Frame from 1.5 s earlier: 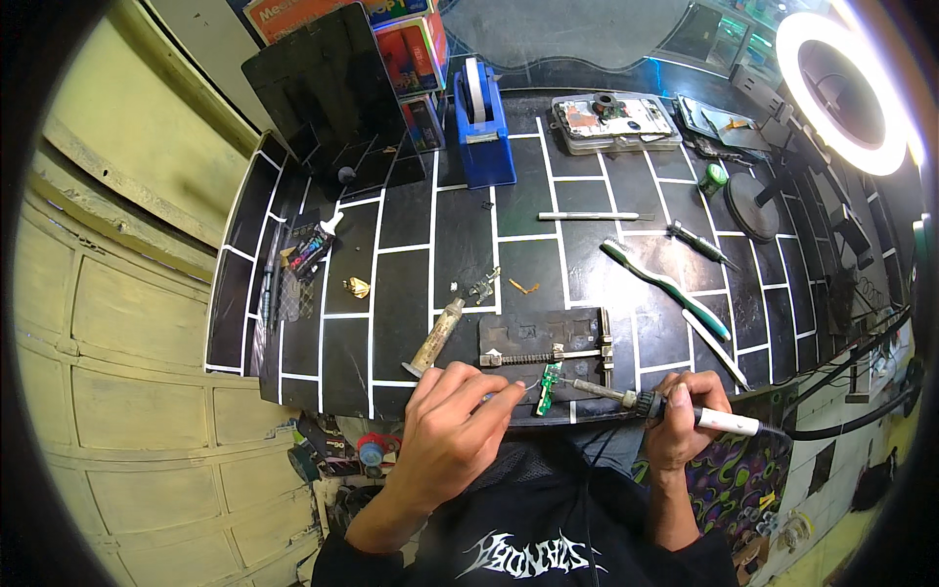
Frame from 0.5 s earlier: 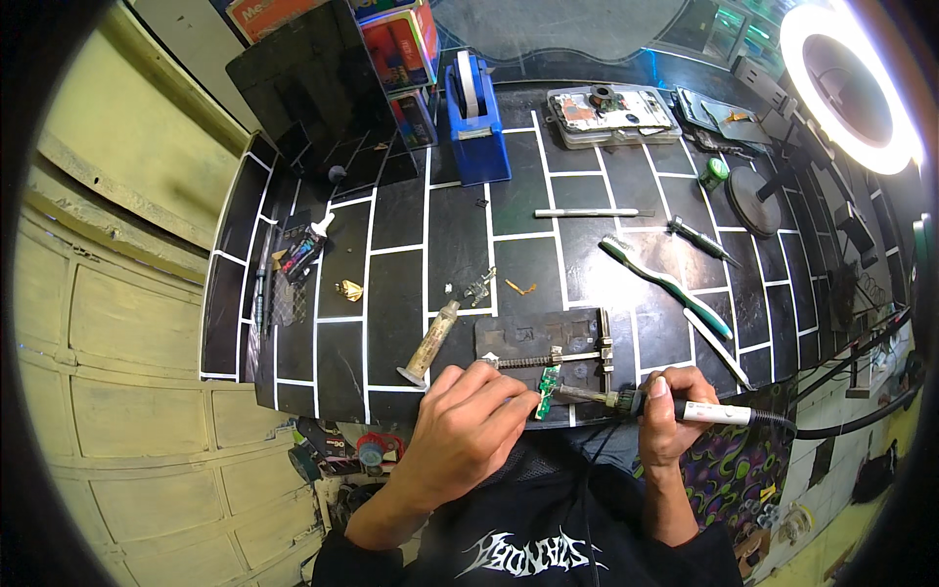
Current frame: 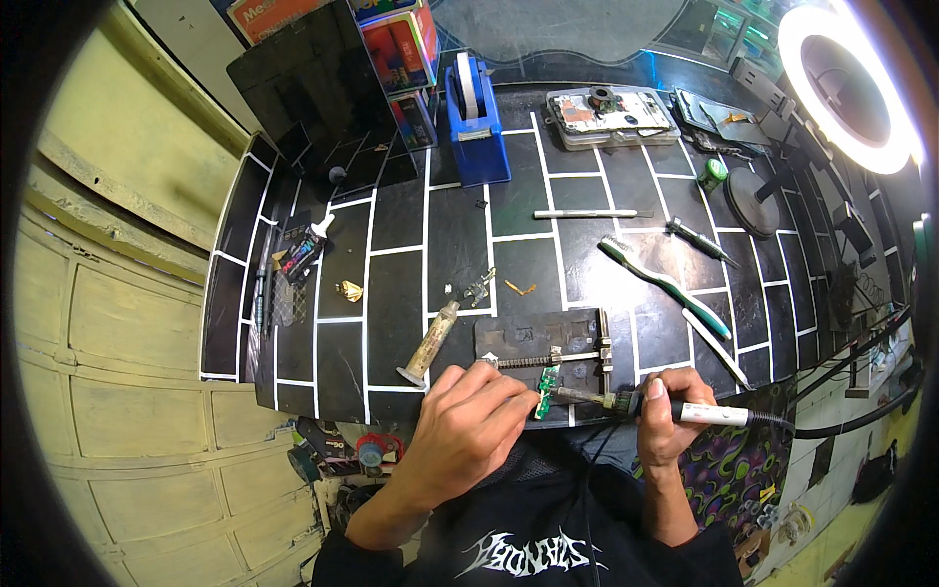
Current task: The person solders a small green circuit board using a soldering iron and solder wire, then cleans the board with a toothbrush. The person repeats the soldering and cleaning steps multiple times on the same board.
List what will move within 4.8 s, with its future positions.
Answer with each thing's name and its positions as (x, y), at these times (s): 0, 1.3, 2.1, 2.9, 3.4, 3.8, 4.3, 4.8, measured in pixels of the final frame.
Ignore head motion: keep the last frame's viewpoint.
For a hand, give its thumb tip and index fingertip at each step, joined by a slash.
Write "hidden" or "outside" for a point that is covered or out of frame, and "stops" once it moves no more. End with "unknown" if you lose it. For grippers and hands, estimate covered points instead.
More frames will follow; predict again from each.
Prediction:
soldering iron with black and white handle: (651, 406) (702, 396) (661, 391) stops
red solder wire spool: hidden (334, 347) (316, 360) stops
small green jar: (709, 179) (709, 179) (709, 179) (704, 175) (549, 466) (556, 461) stops
round green jar lid: (716, 169) (716, 169) (716, 169) (662, 316) (575, 453) (581, 470) (754, 301) (745, 311)
left hand: (517, 418)/(534, 400) (359, 331)/(337, 316) (413, 376)/(402, 363) (482, 407)/(478, 395) (566, 480)/(547, 435) (532, 427)/(565, 441) (541, 408)/(577, 451) (530, 412)/(573, 447)
right hand: (643, 386)/(647, 390) (726, 398)/(713, 392) (679, 394)/(655, 409) (697, 172)/(703, 152) (562, 476)/(563, 439) (598, 493)/(560, 474) (751, 320)/(756, 283) (633, 495)/(626, 477)

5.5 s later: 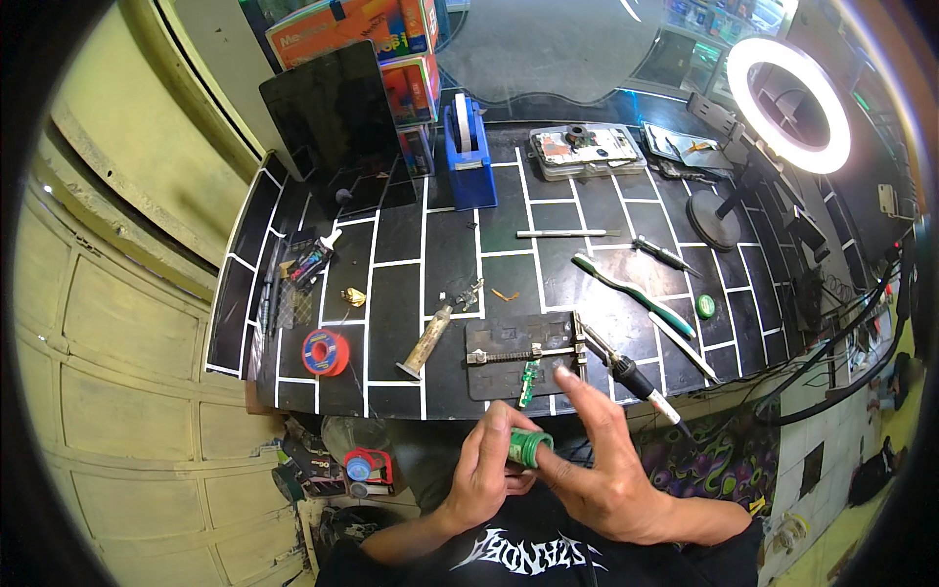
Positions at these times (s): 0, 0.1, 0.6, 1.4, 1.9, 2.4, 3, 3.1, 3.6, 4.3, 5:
small green jar: (528, 448) (523, 457) (511, 464) (522, 458) (523, 449) (537, 449) (537, 438) (537, 429) (415, 305) (405, 309) (405, 309)
tiny silver connector: hidden hidden hidden hidden hidden hidden (548, 440) (555, 423) (566, 358) (525, 441) (428, 404)
left hand: (493, 409)/(532, 432) (490, 421)/(526, 442) (485, 433)/(515, 446) (498, 418)/(532, 447) (497, 408)/(538, 436) (512, 411)/(551, 436) (505, 410)/(544, 419) (501, 408)/(532, 405) (423, 323)/(405, 291) (526, 438)/(526, 427) (439, 408)/(426, 391)
right hand: (546, 472)/(535, 449) (540, 483)/(531, 458) (538, 487)/(529, 463) (541, 470)/(545, 454) (542, 466)/(541, 444) (562, 456)/(553, 444) (562, 438)/(562, 425) (561, 422)/(568, 409) (569, 368)/(571, 356) (541, 436)/(532, 425) (566, 388)/(568, 361)

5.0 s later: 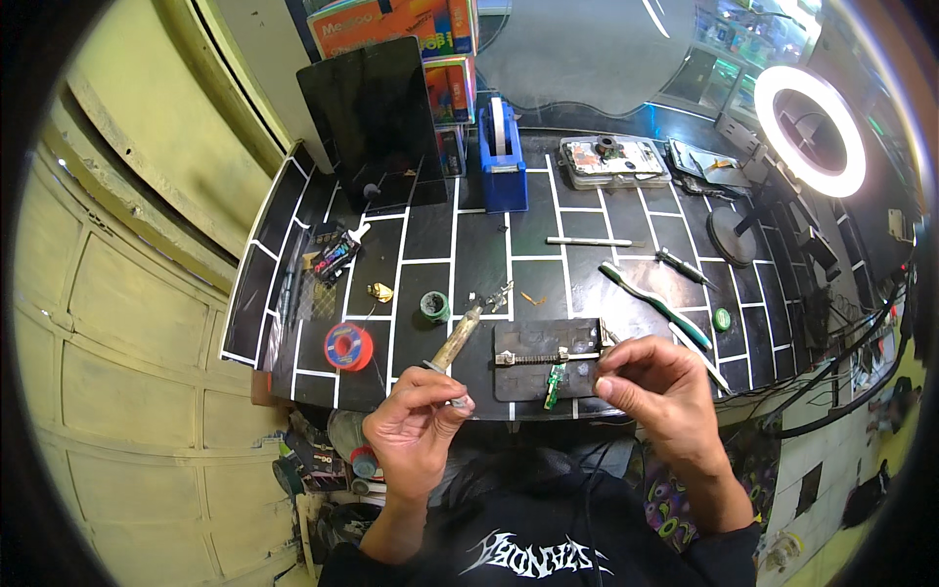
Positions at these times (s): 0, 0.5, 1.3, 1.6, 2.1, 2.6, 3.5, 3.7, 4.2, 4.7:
black hot air gun: hidden hidden hidden hidden hidden hidden (911, 293) (916, 264) (786, 350) (693, 386)
tiny silver connector: (458, 402) (496, 424) (512, 427) (512, 427) (430, 350) hidden hidden hidden hidden hidden
left hand: (468, 406)/(457, 389) (501, 432)/(494, 411) (514, 435)/(510, 415) (516, 435)/(512, 415) (426, 359)/(425, 333) (419, 323)/(419, 298) (469, 385)/(472, 367) (483, 401)/(487, 382) (536, 428)/(539, 409) (549, 424)/(547, 410)
right hand: (595, 391)/(599, 365) (589, 381)/(573, 371) (573, 391)/(537, 345) (592, 383)/(558, 335) (623, 401)/(633, 357) (676, 433)/(683, 431) unknown

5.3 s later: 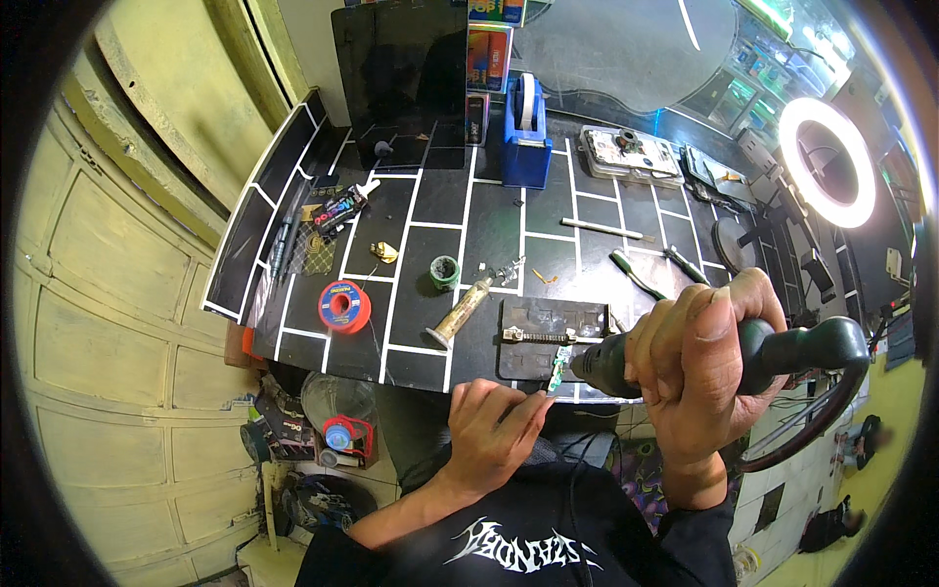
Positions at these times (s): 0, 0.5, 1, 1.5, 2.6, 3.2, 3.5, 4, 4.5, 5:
left hand: (544, 406)/(545, 393) (541, 407)/(541, 396) (541, 407)/(540, 398) (539, 408)/(539, 397) (532, 411)/(530, 402) (521, 403)/(520, 398) stops
right hand: (680, 296)/(699, 333) (651, 299)/(676, 330) (656, 292)/(672, 327) (623, 304)/(667, 331) (617, 309)/(659, 335) (646, 308)/(667, 332) (647, 304)/(666, 333) (642, 304)/(668, 331) (657, 306)/(677, 333) (663, 303)/(678, 334)

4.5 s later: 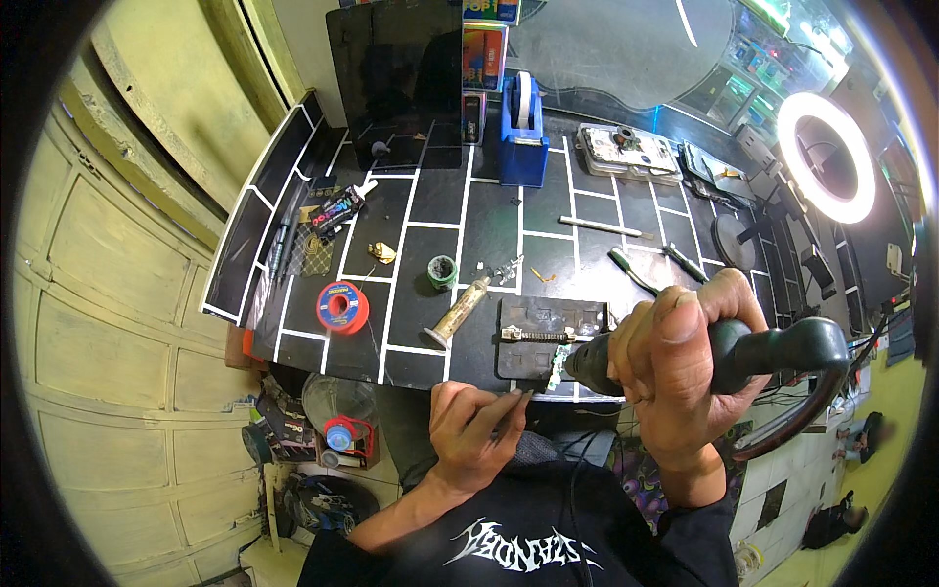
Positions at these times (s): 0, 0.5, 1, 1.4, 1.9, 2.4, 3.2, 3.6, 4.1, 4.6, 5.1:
soldering iron with black and white handle: hidden hidden hidden hidden (651, 378) (651, 378) (651, 378) (651, 378) (651, 378) (651, 375) (659, 401)
black hot air gun: (709, 360) (708, 362) (709, 361) (710, 367) (856, 270) (909, 303) (909, 303) (909, 303) hidden hidden hidden
left hand: (520, 400)/(519, 395) (520, 399)/(519, 394) (522, 400)/(518, 395) (521, 399)/(518, 394) (510, 398)/(507, 394) (487, 386)/(485, 383) (485, 388)/(483, 383) (494, 399)/(492, 392) (504, 402)/(499, 397) (501, 404)/(496, 399) (631, 464)/(633, 425)
right hand: (655, 305)/(676, 331) (661, 301)/(677, 333) (664, 301)/(679, 334) (673, 309)/(686, 336) unknown

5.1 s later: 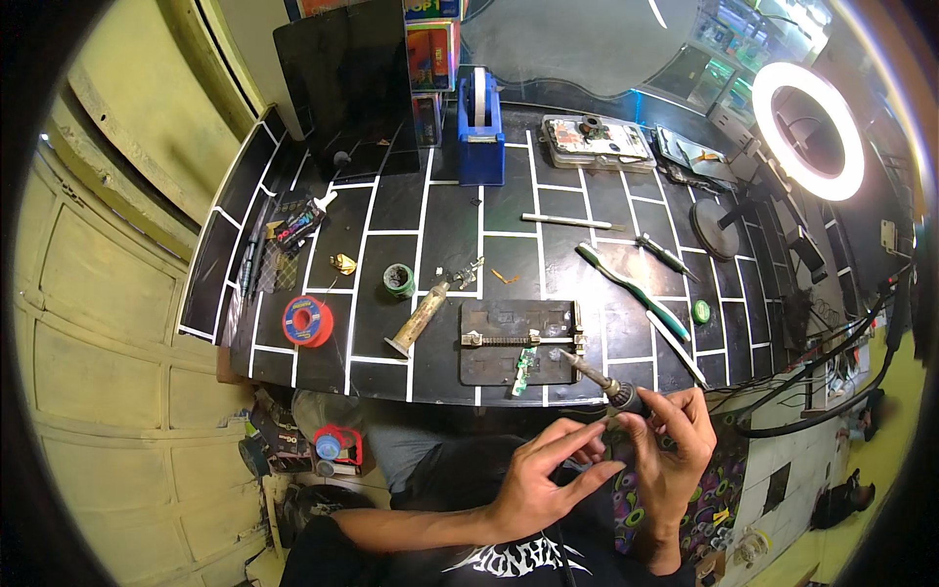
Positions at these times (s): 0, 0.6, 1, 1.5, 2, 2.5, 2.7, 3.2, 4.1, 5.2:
soldering iron with black and white handle: (634, 404) (651, 402) (669, 399) (677, 370) (628, 412) (622, 408) (624, 408) (622, 408) (629, 406) (628, 403)
left hand: (609, 468)/(610, 427) (654, 420)/(660, 403) (676, 425)/(675, 408) (533, 428)/(534, 411) (513, 415)/(513, 398) (514, 418)/(513, 403) (515, 418)/(514, 403) (517, 419)/(515, 404) (519, 406)/(515, 396) (519, 407)/(517, 395)
right hand: (622, 418)/(643, 389) (642, 442)/(681, 414) (700, 451)/(683, 405) (708, 401)/(692, 362) (638, 402)/(647, 408) (631, 400)/(647, 412) (637, 399)/(650, 410) (635, 400)/(648, 412) (638, 389)/(647, 403) (637, 386)/(647, 400)

